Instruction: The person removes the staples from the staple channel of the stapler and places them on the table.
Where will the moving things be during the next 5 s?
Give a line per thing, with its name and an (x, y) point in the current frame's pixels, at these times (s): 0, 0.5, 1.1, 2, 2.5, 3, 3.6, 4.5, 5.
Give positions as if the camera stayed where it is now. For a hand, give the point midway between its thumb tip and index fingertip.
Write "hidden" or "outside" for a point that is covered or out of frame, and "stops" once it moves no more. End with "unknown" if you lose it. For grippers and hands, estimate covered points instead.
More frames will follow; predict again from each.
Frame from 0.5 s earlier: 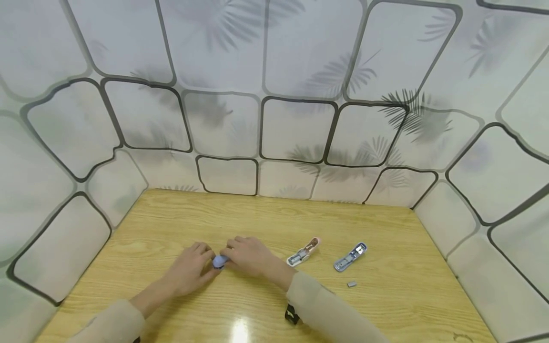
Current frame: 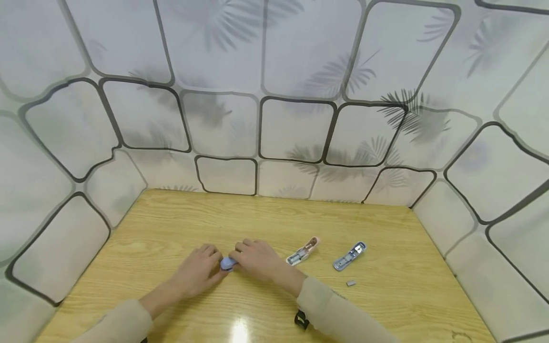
small blue stapler: (227, 263) (232, 262) (233, 262) (234, 261) (237, 260) (239, 260) (245, 258) stops
left hand: (225, 268) (229, 268) (230, 268) (230, 267) (231, 267) (231, 267) (232, 267) stops
right hand: (233, 262) (235, 262) (237, 261) (237, 261) (239, 258) (242, 254) (257, 249) (265, 245) (259, 252)

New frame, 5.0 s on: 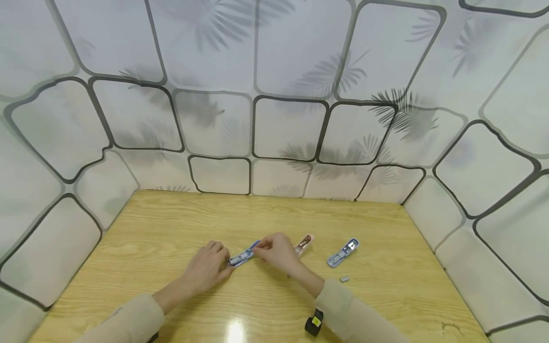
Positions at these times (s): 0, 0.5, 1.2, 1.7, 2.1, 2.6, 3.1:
strip of silver staples: hidden hidden hidden hidden (233, 261) (238, 262) (241, 279)
right hand: (254, 250) (241, 256) (237, 260) (236, 259) (236, 260) (243, 263) (242, 279)

